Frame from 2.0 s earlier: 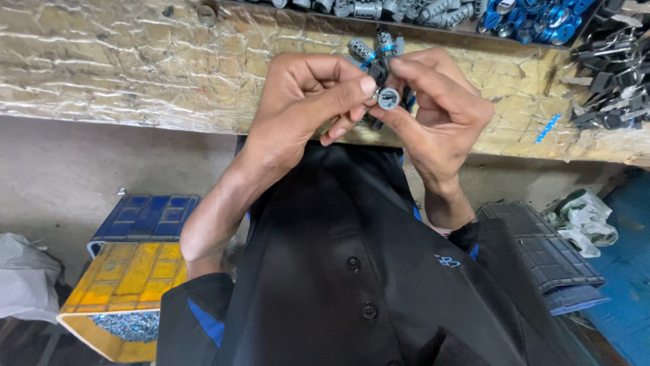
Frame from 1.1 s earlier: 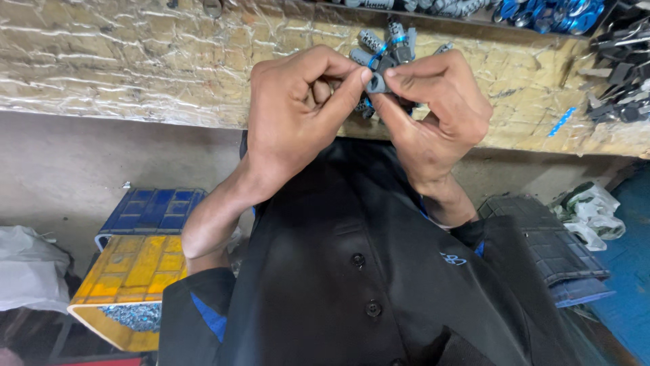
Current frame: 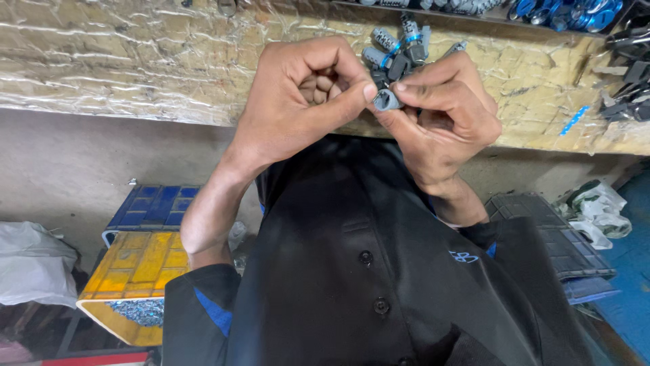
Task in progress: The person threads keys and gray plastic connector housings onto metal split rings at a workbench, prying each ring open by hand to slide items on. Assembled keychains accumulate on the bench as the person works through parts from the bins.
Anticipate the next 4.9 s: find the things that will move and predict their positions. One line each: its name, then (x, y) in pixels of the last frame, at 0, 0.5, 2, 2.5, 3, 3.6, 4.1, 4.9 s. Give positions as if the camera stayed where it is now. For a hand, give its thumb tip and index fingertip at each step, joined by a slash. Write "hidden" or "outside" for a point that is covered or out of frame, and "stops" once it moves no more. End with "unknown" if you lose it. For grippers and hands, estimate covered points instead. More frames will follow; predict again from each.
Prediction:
gray lock cylinder housing: (386, 100) (383, 95) (320, 65) (320, 57) (341, 77) (369, 159) (380, 124) (317, 102)
blue lock cap: hidden hidden hidden hidden hidden (377, 146) (381, 119) (321, 98)
left hand: (371, 89)/(362, 95) (373, 84)/(360, 88) (318, 56)/(314, 50) (316, 46)/(312, 38) (341, 65)/(339, 54) (379, 149)/(376, 133) (377, 124)/(386, 122) (318, 103)/(332, 94)

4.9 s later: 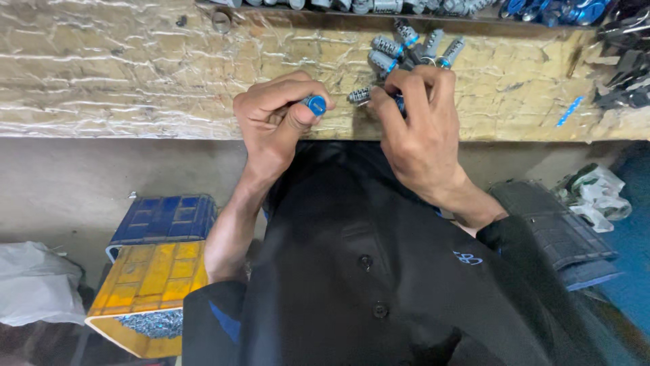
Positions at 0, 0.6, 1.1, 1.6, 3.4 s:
gray lock cylinder housing: (313, 109) (333, 96) (344, 97) hidden hidden
blue lock cap: (317, 105) (339, 93) (348, 96) hidden hidden
bunch of keys with gray cylinders: (404, 67) (388, 75) (396, 84) (391, 67) hidden
left hand: (314, 110)/(328, 100) (344, 96)/(345, 86) (354, 99)/(357, 83) (338, 103)/(355, 87) (304, 55)/(311, 74)
right hand: (379, 107)/(374, 89) (378, 94)/(379, 83) (386, 104)/(386, 95) (371, 102)/(368, 82) unknown

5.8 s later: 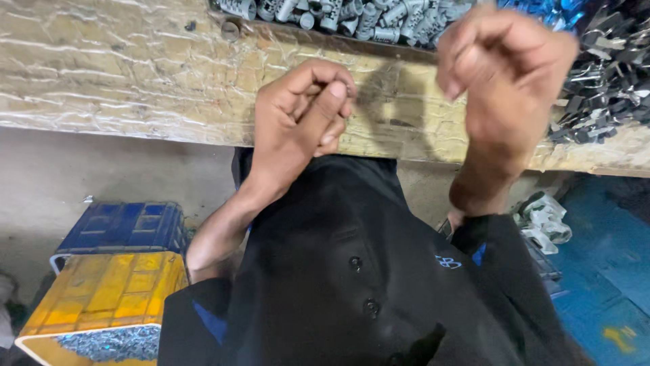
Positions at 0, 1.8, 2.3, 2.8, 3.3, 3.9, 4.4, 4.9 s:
tiny metal spring piece: hidden hidden hidden (366, 100) (376, 117) (366, 103) hidden hidden
left hand: (339, 92)/(350, 92) (334, 73)/(331, 68) (324, 64)/(329, 62) (352, 98)/(360, 92) (359, 114)/(372, 113) (359, 106)/(363, 105) (350, 97)/(355, 97) (343, 86)/(353, 89)

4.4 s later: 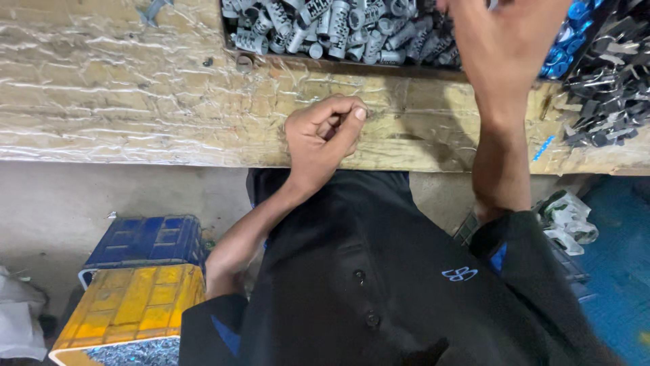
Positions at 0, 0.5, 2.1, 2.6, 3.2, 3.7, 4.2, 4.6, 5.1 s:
gray lock cylinder housing: hidden hidden (351, 121) (347, 105) (361, 135) (332, 171) (352, 119) (321, 85) hidden
blue lock cap: hidden hidden hidden hidden (394, 113) (343, 165) (356, 116) (325, 81) (290, 92)
bunch of black-headed keys on rings: hidden hidden hidden hidden hidden hidden hidden (549, 86) (486, 108)
left hand: (358, 112)/(363, 112) (351, 103)/(361, 105) (347, 114)/(343, 106) (345, 104)/(342, 99) (352, 128)/(351, 122) (338, 158)/(334, 141) (360, 116)/(357, 111) (332, 82)/(328, 72) (297, 89)/(291, 81)

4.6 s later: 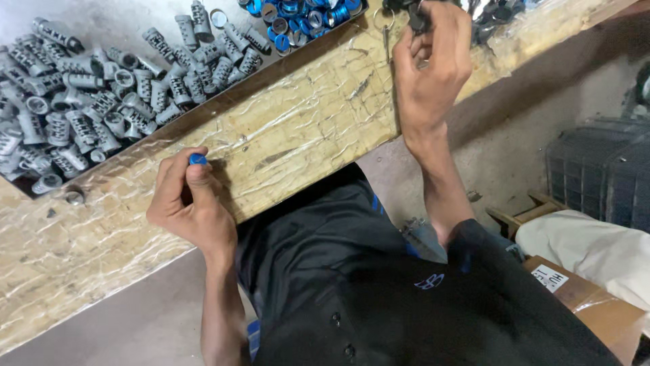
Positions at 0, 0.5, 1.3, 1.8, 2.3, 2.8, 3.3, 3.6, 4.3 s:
gray lock cylinder housing: (197, 164) hidden hidden hidden hidden hidden hidden (226, 186) (133, 195)
blue lock cap: (198, 159) (182, 184) (234, 171) (246, 167) (267, 181) (254, 178) (239, 174) (232, 178) (130, 181)
bunch of black-headed keys on rings: (414, 14) (365, 70) (346, 87) (314, 100) (317, 113) (288, 135) (308, 119) (300, 129) (226, 180)
left hand: (198, 157)/(202, 150) (179, 180)/(182, 175) (237, 169)/(236, 162) (249, 168)/(251, 160) (263, 185)/(258, 167) (268, 184)/(253, 157) (252, 167)/(240, 157) (249, 167)/(244, 157) (139, 169)/(166, 164)
right hand: (409, 33)/(423, 6) (302, 146)/(306, 126) (320, 147)/(321, 132) (278, 149)/(262, 139) (291, 175)/(269, 165) (322, 92)/(285, 81) (423, 45)/(424, 38) (351, 140)/(357, 78) (445, 13)/(438, 30)

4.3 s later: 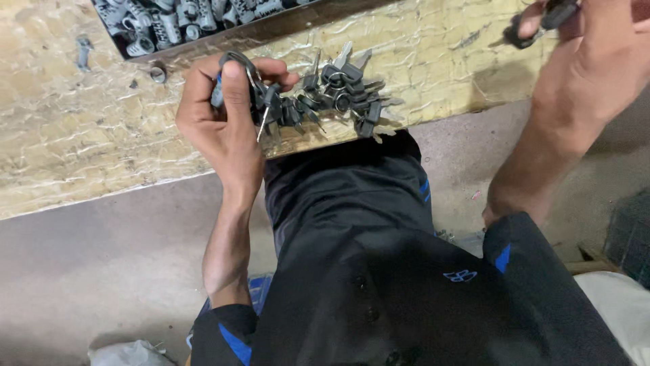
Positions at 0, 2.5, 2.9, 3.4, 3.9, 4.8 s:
gray lock cylinder housing: (217, 94) (246, 89) stops
blue lock cap: (220, 76) (258, 86) stops
bunch of black-headed keys on rings: (315, 97) (346, 77) stops
left hand: (231, 68)/(253, 75) (295, 102)/(304, 103) (320, 123)/(319, 109) (291, 108)/(293, 102) (289, 112)/(294, 111) (342, 111)/(331, 107)
right hand: outside/(577, 8) outside (330, 73)/(333, 72) outside unknown

